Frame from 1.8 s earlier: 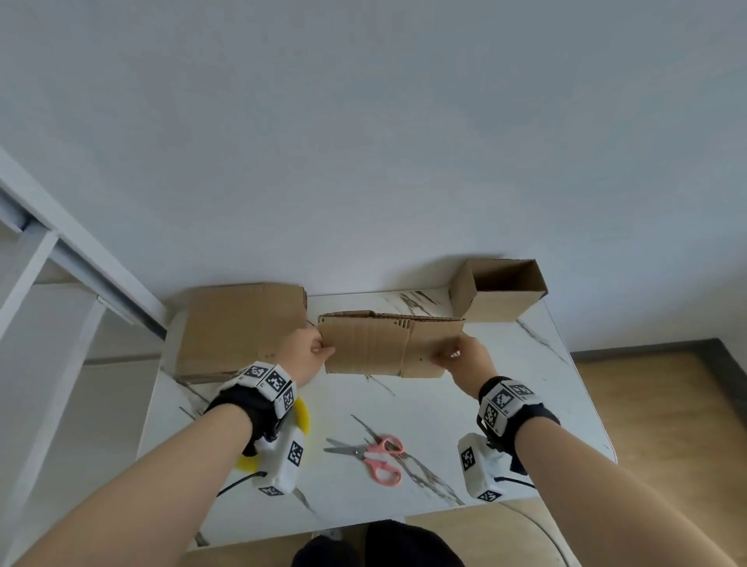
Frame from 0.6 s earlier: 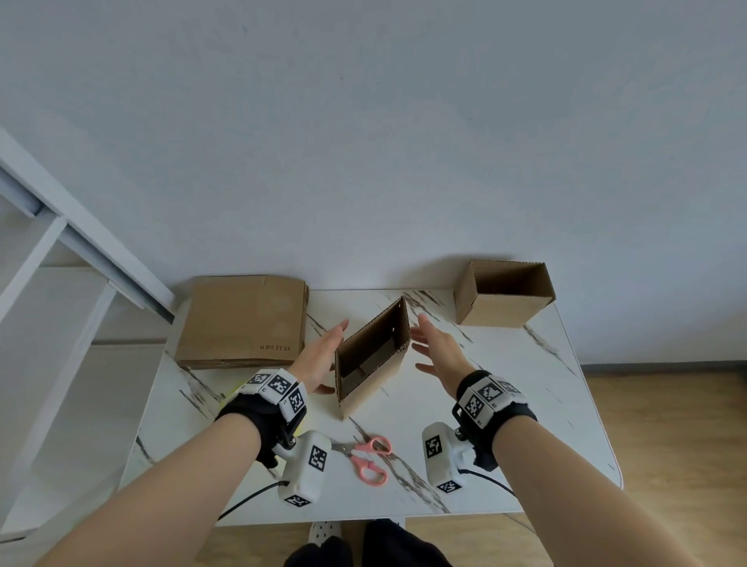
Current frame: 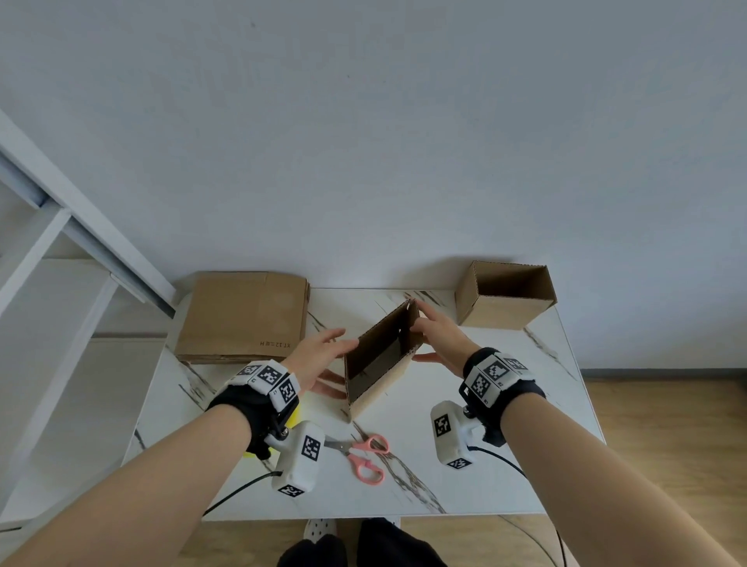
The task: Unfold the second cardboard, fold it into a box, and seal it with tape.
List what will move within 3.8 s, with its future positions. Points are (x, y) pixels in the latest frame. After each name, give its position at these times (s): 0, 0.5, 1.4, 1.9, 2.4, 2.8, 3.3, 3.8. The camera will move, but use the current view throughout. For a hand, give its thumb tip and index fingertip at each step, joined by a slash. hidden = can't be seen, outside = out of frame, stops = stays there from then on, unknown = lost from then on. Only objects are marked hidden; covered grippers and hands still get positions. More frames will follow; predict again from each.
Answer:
brown cardboard box: (382, 358) (372, 348) (373, 350) (373, 354) (370, 355) stops
yellow tape roll: (266, 423) (266, 423) (266, 423) (266, 423) (266, 423) (266, 423) (240, 418) (240, 415)
left hand: (360, 342)/(349, 329) (330, 329)/(335, 313) (361, 343)/(341, 322) (340, 343)/(351, 333) (345, 348)/(349, 334) (332, 347)/(346, 336) (277, 459)/(300, 411) (256, 443)/(299, 422)
right hand: (414, 330)/(403, 299) (412, 328)/(407, 315) (408, 352)/(402, 324) (414, 352)/(395, 328) (408, 342)/(395, 327) (357, 372)/(356, 344) (362, 372)/(358, 342) (363, 372)/(358, 341)

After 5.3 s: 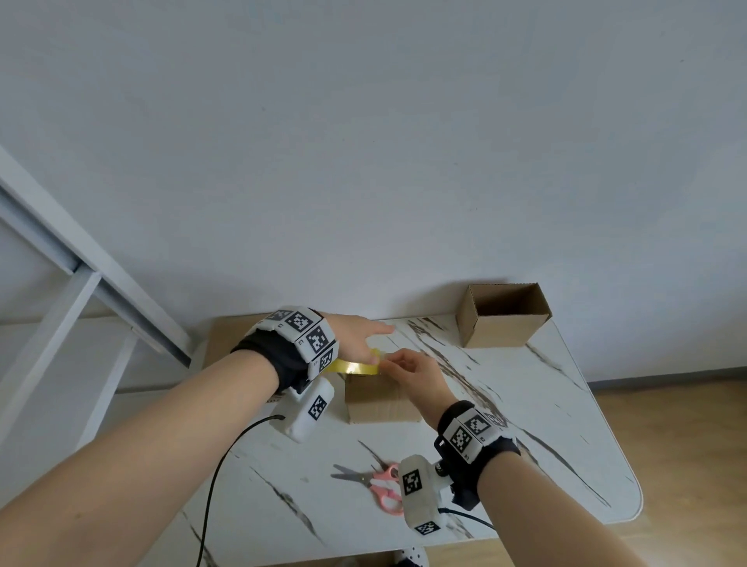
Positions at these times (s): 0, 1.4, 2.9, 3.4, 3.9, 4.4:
yellow tape roll: (348, 362) (334, 352) (311, 376) (316, 379) stops
left hand: (379, 359)/(390, 326) (352, 338)/(325, 350) (351, 364)/(315, 356) (356, 367)/(319, 364) stops
right hand: (381, 362)/(381, 368) (423, 357)/(411, 357) (423, 365)/(428, 364) (427, 365)/(434, 374) (432, 371)/(431, 382) (429, 365)/(423, 373)

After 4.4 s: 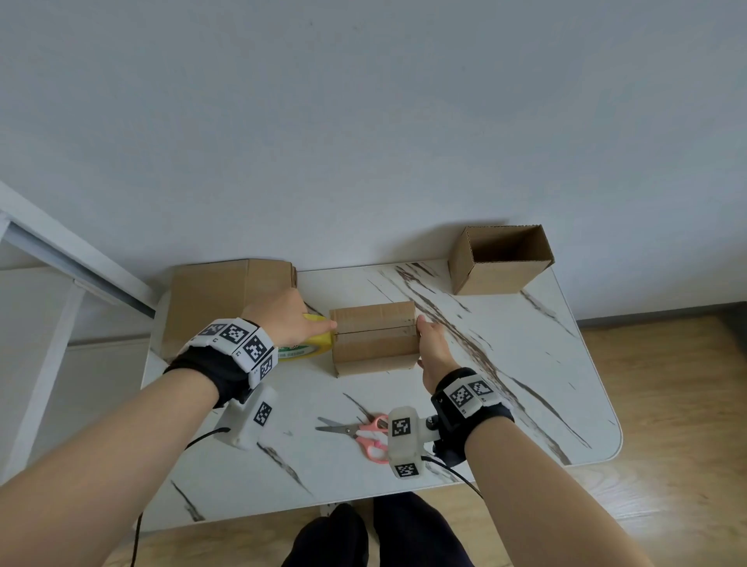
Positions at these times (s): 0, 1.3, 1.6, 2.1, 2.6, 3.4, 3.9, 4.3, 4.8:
brown cardboard box: (375, 338) (383, 334) (388, 328) (378, 336) stops
yellow tape roll: (296, 339) (285, 359) (289, 363) (296, 372) (290, 380) (281, 378) (280, 376) (274, 369) (264, 398)
pink-handled scissors: (362, 434) (362, 434) (362, 434) (359, 434) (362, 432) (355, 380) (361, 375) (373, 378) (368, 402)
left hand: (337, 325)/(290, 323) (321, 337)/(323, 328) (331, 340)/(335, 335) (330, 344)/(335, 334) (327, 345)/(333, 332) (322, 346)/(329, 334) (324, 346)/(326, 338) (319, 343)/(318, 339) (329, 375)/(315, 379)
right hand: (419, 318)/(412, 325) (349, 354)/(345, 323) (360, 356)/(352, 311) (371, 441)/(375, 418) (371, 441)/(384, 428) (350, 380)/(358, 406) (357, 380)/(367, 403) (370, 381)/(379, 401) (364, 400)/(384, 420)

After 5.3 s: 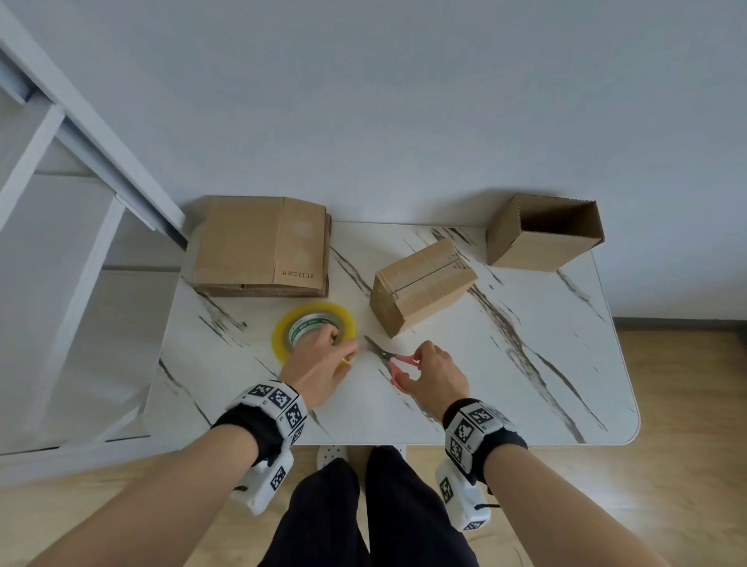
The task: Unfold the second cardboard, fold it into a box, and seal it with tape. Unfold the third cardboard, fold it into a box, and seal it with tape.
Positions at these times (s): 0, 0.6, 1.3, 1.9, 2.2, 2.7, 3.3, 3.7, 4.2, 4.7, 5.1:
brown cardboard box: (423, 285) (423, 285) (427, 287) (422, 280) (423, 273) (415, 270) (422, 283) (450, 278) (522, 293) (547, 274) (545, 277)
pink-handled scissors: (391, 359) (386, 378) stops
left hand: (347, 365)/(348, 358) (342, 373)/(359, 360) (394, 296)/(396, 284) (396, 282)/(375, 249) (397, 278)/(388, 233) (408, 281)/(373, 238) (380, 230)/(395, 262) (419, 231)/(428, 249) (492, 263)/(492, 263) (519, 273)/(509, 253) (507, 267)/(503, 248)
right hand: (395, 367)/(416, 359) (390, 381)/(398, 387) (448, 289)/(461, 268) (442, 288)/(451, 264) (436, 287)/(455, 240) (414, 294)/(453, 247) (478, 248)/(459, 264) (511, 270)/(490, 271) (585, 289)/(564, 289) (605, 278)/(591, 269) (610, 267)/(601, 254)

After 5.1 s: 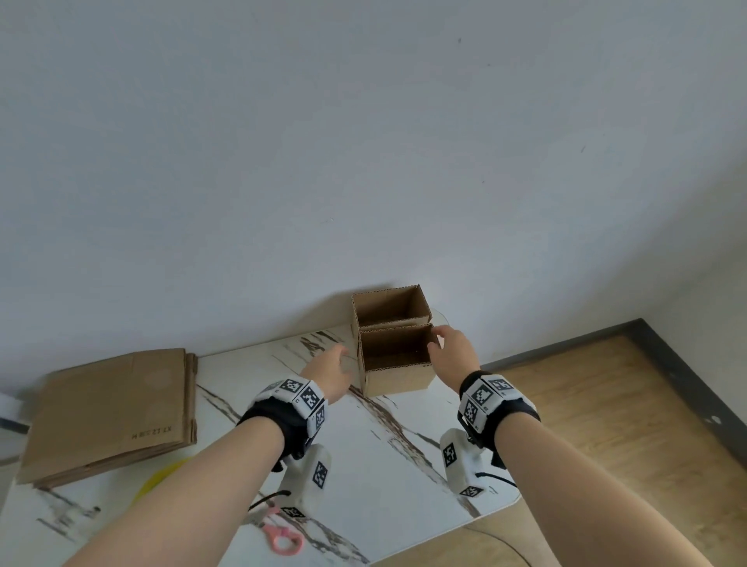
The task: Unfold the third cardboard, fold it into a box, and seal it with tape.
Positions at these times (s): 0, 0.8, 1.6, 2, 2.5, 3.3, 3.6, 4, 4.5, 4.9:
brown cardboard box: (107, 413) (107, 413) (110, 408) (124, 400) (246, 390) (256, 395) (258, 397) (261, 400) (257, 405) (257, 409)
left hand: (349, 366)/(347, 347) (113, 423)/(126, 423) (52, 436)/(44, 433) (72, 435)/(51, 428) (192, 411)/(181, 408) (184, 387)/(215, 401) (198, 390)/(208, 383) (203, 395)/(213, 377) (226, 413)/(221, 370) (211, 394)/(227, 379)
right hand: (434, 342)/(429, 329) (229, 377)/(229, 374) (158, 409)/(188, 383) (170, 401)/(196, 383) (294, 397)/(312, 381) (312, 407)/(313, 365) (304, 389)/(297, 365) (304, 371)/(293, 361) (290, 394)/(284, 361) (294, 395)/(285, 375)

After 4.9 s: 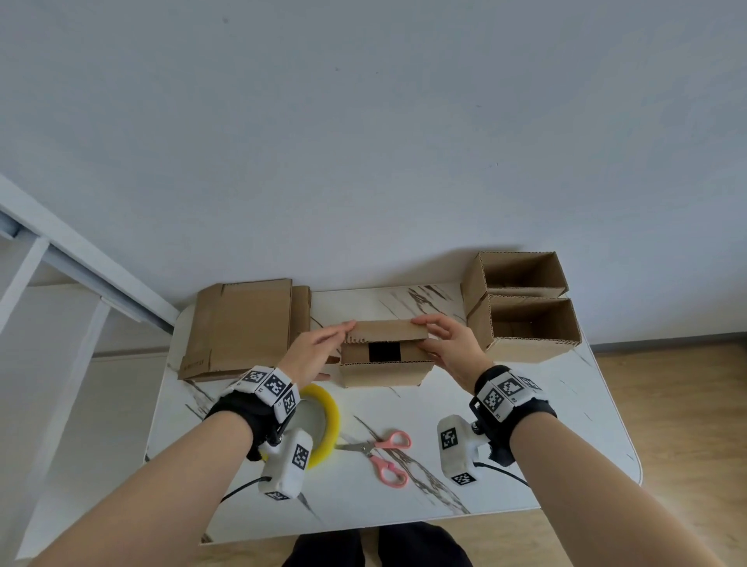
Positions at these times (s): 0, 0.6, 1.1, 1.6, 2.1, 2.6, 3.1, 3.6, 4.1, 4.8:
brown cardboard box: (386, 352) (384, 354) (379, 357) (380, 357) (379, 359) (378, 360) (381, 366) stops
yellow tape roll: (302, 426) (302, 426) (302, 426) (301, 421) (301, 411) (287, 385) (306, 353) (331, 335) (344, 327) (347, 324)
left hand: (346, 330)/(358, 318) (362, 336)/(354, 325) (350, 337)/(356, 319) (329, 469)/(308, 447) (314, 443)/(312, 427) (297, 390)/(316, 364) (321, 348)/(342, 330) (356, 337)/(357, 321) (372, 322)/(369, 313) (377, 315)/(377, 311)
right hand: (418, 346)/(412, 324) (411, 335)/(405, 319) (376, 378)/(369, 344) (381, 371)/(369, 339) (381, 370)/(369, 340) (381, 370)/(366, 339) (362, 341)/(346, 319) (363, 330)/(359, 324) (382, 324)/(373, 326) (383, 324)/(383, 327)

